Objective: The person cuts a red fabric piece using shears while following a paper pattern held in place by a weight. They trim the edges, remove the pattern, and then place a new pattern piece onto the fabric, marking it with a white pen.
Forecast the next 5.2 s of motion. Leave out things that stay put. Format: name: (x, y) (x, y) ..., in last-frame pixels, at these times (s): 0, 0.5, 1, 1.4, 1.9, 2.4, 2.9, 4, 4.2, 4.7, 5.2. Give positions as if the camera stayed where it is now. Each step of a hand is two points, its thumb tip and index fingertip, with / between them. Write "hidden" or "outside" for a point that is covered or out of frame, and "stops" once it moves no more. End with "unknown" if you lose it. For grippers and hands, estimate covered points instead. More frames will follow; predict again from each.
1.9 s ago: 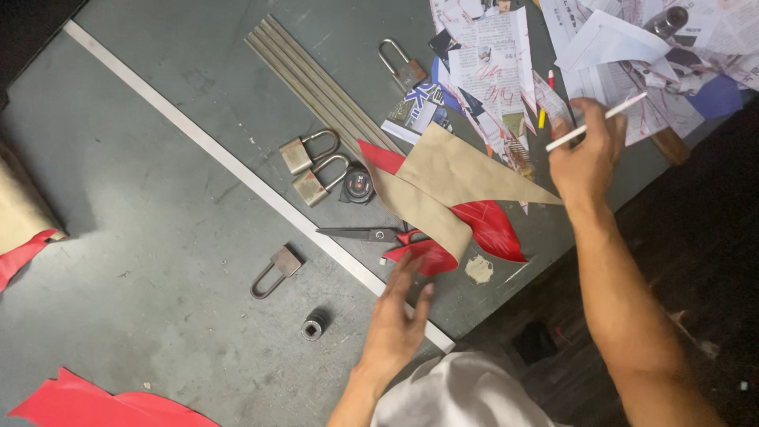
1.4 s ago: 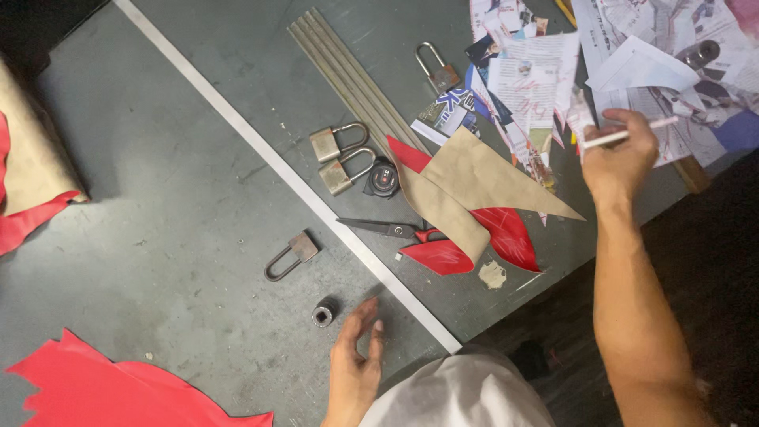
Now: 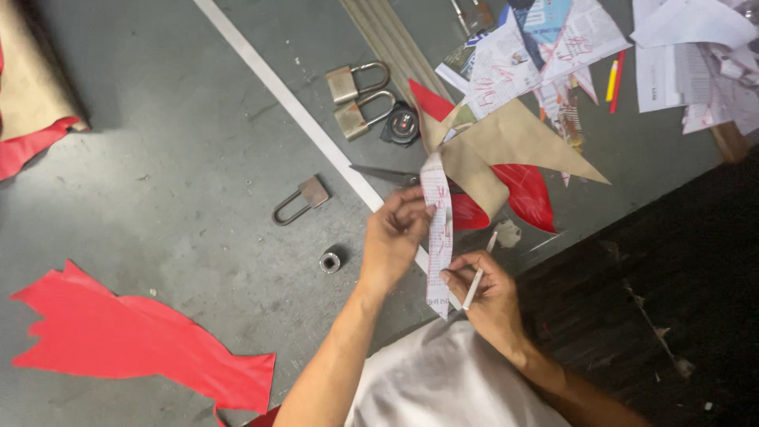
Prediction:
white pen: (480, 272) (453, 277) (331, 301) (214, 353) (202, 348) (229, 355) (263, 352) (251, 359) (253, 359) (257, 355) (258, 352)
curved paper pattern strip: (439, 231) (373, 228) (234, 299) (151, 350) (121, 343) (138, 338) (149, 338) (160, 336) stops
left hand: (430, 212)/(429, 191) (332, 196)/(333, 192) (154, 298)/(161, 300) (88, 347)/(88, 354) (138, 357)/(103, 345) (164, 352)/(121, 336) (190, 353)/(145, 332) (143, 347)/(128, 326) (143, 349)/(126, 330) (148, 350)/(116, 334) (204, 374)/(176, 352)
right hand: (443, 278)/(452, 268) (422, 292)/(426, 279) (308, 322)/(309, 310) (196, 370)/(202, 360) (187, 366)/(195, 357) (208, 372)/(224, 358) (239, 359)/(255, 352) (227, 374)/(243, 363) (229, 373)/(244, 362) stops

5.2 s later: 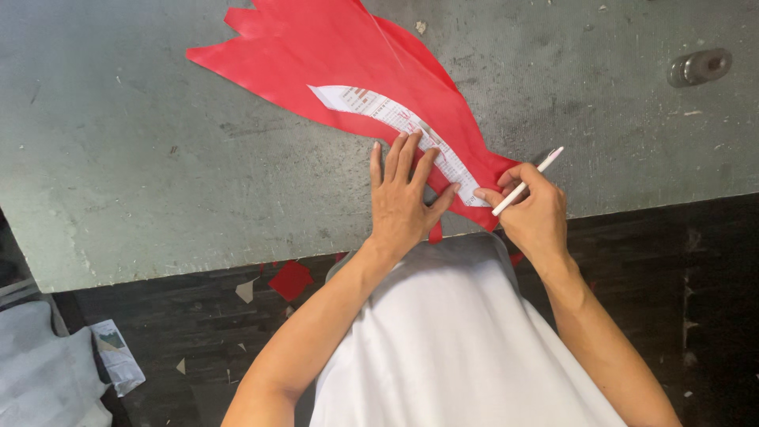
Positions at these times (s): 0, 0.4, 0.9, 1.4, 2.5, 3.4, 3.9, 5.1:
white pen: (528, 181) (539, 179) (719, 128) (711, 92) (501, 167) (501, 166) (557, 155) outside
curved paper pattern strip: (415, 128) (409, 127) (409, 126) (410, 125) (410, 124) (410, 122) (414, 128) (375, 153)
round metal socket weight: (700, 68) (700, 68) (700, 68) (701, 60) (469, 173) (469, 174) (430, 196) (430, 196)
left hand: (455, 187)/(434, 150) (458, 190)/(432, 148) (461, 188)/(429, 139) (458, 188)/(428, 135) (463, 194)/(434, 137) (466, 197)/(433, 136) (425, 166)/(414, 133) (366, 144)/(321, 119)
right hand: (474, 194)/(503, 187) (493, 183)/(511, 180) (668, 120)/(701, 107) (667, 94)/(717, 57) (474, 192)/(466, 154) (478, 191)/(466, 154) (515, 177)/(519, 132) (716, 14)/outside

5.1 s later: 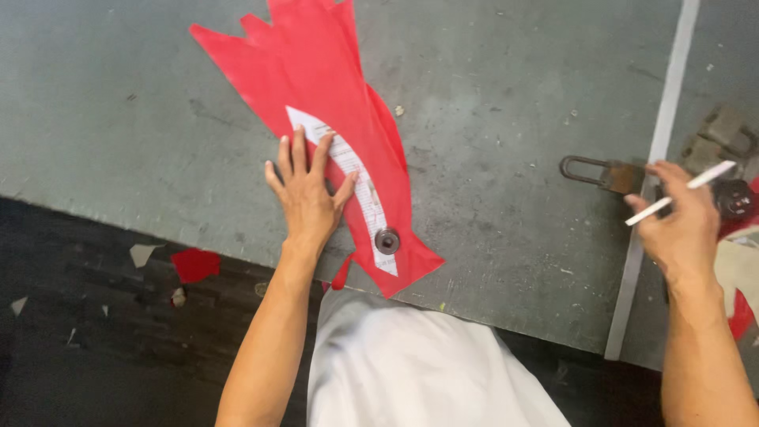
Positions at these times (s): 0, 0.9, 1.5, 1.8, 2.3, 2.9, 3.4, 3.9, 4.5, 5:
white pen: (680, 193) (329, 123) (630, 170) (686, 234) (683, 239) (690, 252) (608, 366) (410, 377) (415, 377) (409, 377)
rusty long-shackle padlock: (607, 176) (316, 141) (315, 136) (304, 139) (286, 137) (341, 140) stops
long metal ruler: (658, 148) (658, 148) (658, 148) (658, 148) (658, 148) (658, 148) (701, 167) (314, 164) (306, 171) (304, 169)
left hand: (356, 174)/(327, 135) (349, 182)/(287, 131) (301, 166)/(264, 133) (329, 154)/(287, 123) (322, 147)/(275, 123) (293, 167)/(275, 141) (309, 149)/(302, 124) (268, 114)/(257, 78) (314, 170)/(290, 102) (309, 171)/(285, 101)
right hand: (634, 203)/(657, 173) (323, 164)/(297, 129) (598, 163)/(616, 154) (665, 231)/(688, 225) (658, 238)/(681, 233) (650, 240)/(666, 244) (599, 330)/(582, 338) (385, 356)/(395, 358) (389, 357)/(402, 358) (381, 358)/(393, 359)

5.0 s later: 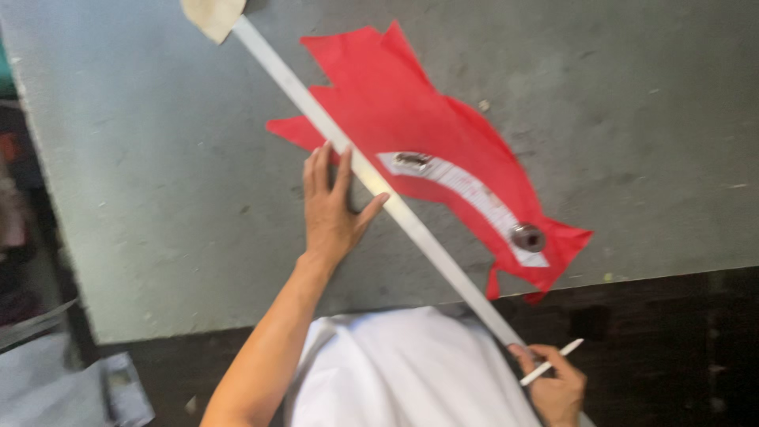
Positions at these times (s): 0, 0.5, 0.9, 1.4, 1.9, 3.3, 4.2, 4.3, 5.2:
white pen: (551, 362) (550, 365) (555, 364) (561, 365) (564, 362) (399, 173) (555, 286) (585, 328) outside
long metal ruler: (389, 199) (388, 199) (390, 198) (391, 200) (389, 198) (341, 159) (390, 197) (403, 203) outside
left hand: (385, 200)/(345, 149) (389, 205)/(349, 156) (392, 204)/(352, 155) (395, 200)/(355, 152) (396, 200)/(354, 151) (392, 193)/(348, 142) (399, 194)/(355, 148) (400, 197)/(357, 150) (499, 262)/(508, 240)
right hand: (514, 352)/(527, 349) (516, 352)/(529, 348) (523, 350)/(531, 343) (527, 350)/(535, 343) (528, 349)/(536, 342) (390, 178)/(387, 163) (549, 288)/(545, 266) (573, 322)/(573, 303) (727, 272)/(739, 268)

